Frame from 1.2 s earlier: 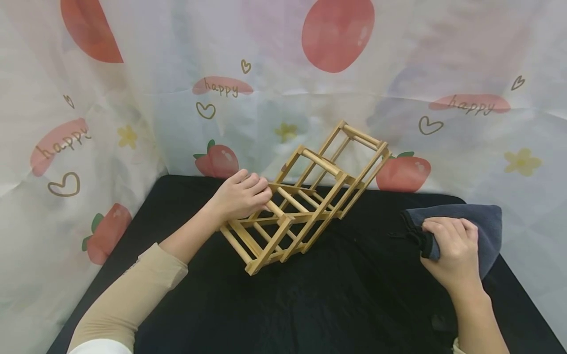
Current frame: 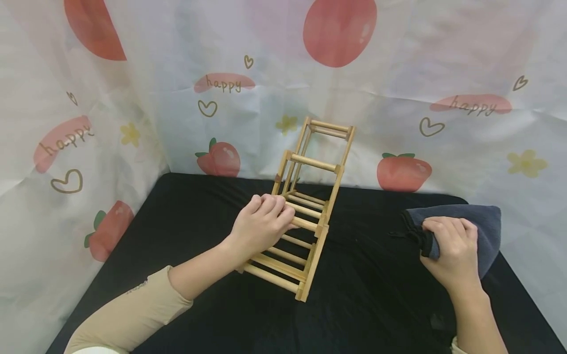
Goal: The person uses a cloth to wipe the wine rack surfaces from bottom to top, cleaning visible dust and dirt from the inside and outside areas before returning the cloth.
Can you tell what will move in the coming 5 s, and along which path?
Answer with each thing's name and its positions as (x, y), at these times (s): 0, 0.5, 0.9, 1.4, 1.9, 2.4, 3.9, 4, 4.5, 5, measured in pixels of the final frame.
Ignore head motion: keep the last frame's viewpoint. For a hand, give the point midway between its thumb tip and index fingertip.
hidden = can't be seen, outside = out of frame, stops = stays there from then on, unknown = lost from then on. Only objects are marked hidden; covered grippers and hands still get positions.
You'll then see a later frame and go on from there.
wooden lattice wine rack: (304, 204) (321, 207) (331, 208) (341, 207) (343, 207) (343, 208) (339, 206) (336, 205) (326, 196) (316, 191)
dark blue-gray cloth: (461, 229) (461, 228) (466, 229) (472, 229) (476, 231) (477, 232) (494, 234) (495, 233) (504, 233) (508, 235)
left hand: (299, 215) (330, 220) (354, 224) (385, 223) (394, 221) (344, 169) (322, 178) (321, 178) (323, 180) (329, 182)
right hand: (434, 230) (435, 229) (439, 228) (444, 227) (447, 228) (448, 229) (463, 229) (465, 228) (474, 228) (478, 229)

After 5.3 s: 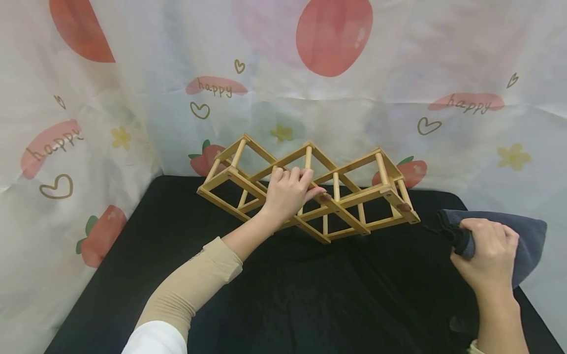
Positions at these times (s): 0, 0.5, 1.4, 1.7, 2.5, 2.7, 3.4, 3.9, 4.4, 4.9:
dark blue-gray cloth: (500, 237) (493, 234) (489, 233) (488, 232) (468, 214) (458, 209) (434, 205) (430, 204) (433, 204) (446, 216)
left hand: (323, 184) (309, 181) (244, 175) (244, 177) (245, 185) stops
right hand: (471, 232) (464, 230) (462, 227) (461, 227) (453, 211) (444, 205) (418, 197) (414, 196) (419, 193) (436, 204)

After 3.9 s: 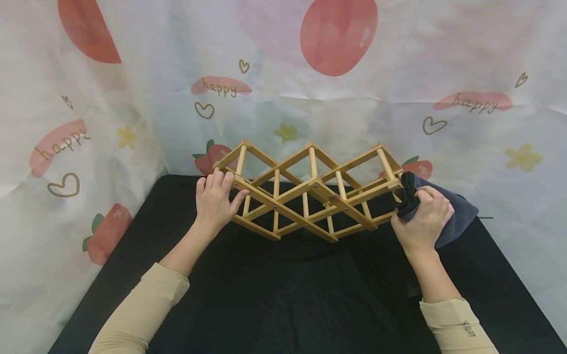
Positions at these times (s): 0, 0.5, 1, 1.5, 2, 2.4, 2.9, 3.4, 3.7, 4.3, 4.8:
dark blue-gray cloth: (435, 206) (438, 205) (451, 219) (440, 207) (448, 221) (435, 212) (442, 225) (430, 212) (438, 226) (429, 214) (438, 225)
right hand: (419, 198) (424, 195) (441, 206) (428, 194) (434, 206) (420, 199) (425, 209) (408, 200) (417, 210) (408, 199) (421, 209)

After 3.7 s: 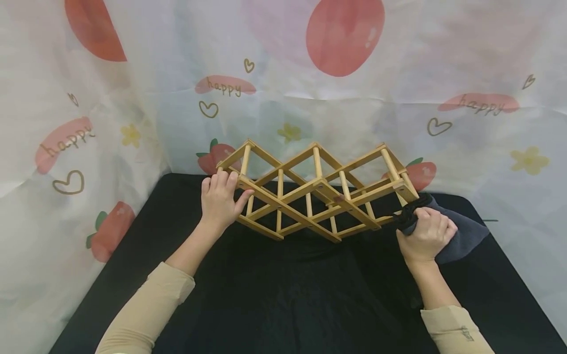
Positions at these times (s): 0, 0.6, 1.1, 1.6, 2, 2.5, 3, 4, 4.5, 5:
dark blue-gray cloth: (443, 227) (434, 215) (443, 227) (434, 215) (442, 225) (413, 214) (378, 206) (366, 205) stops
right hand: (422, 211) (413, 200) (425, 211) (415, 201) (426, 208) (400, 207) (361, 196) (348, 192) stops

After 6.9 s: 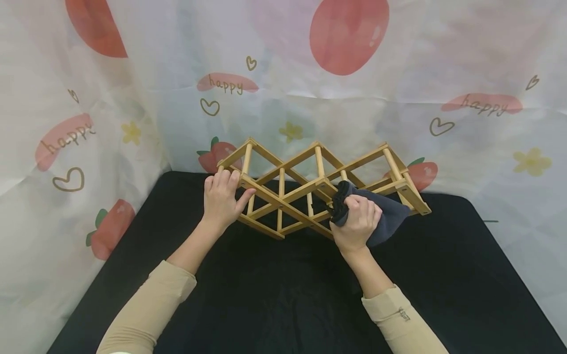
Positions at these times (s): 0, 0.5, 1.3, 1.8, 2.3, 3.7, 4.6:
dark blue-gray cloth: (369, 210) (363, 208) (357, 204) (374, 218) (353, 209) (448, 254) (468, 276)
right hand: (352, 200) (346, 197) (339, 194) (356, 208) (335, 202) (419, 236) (432, 253)

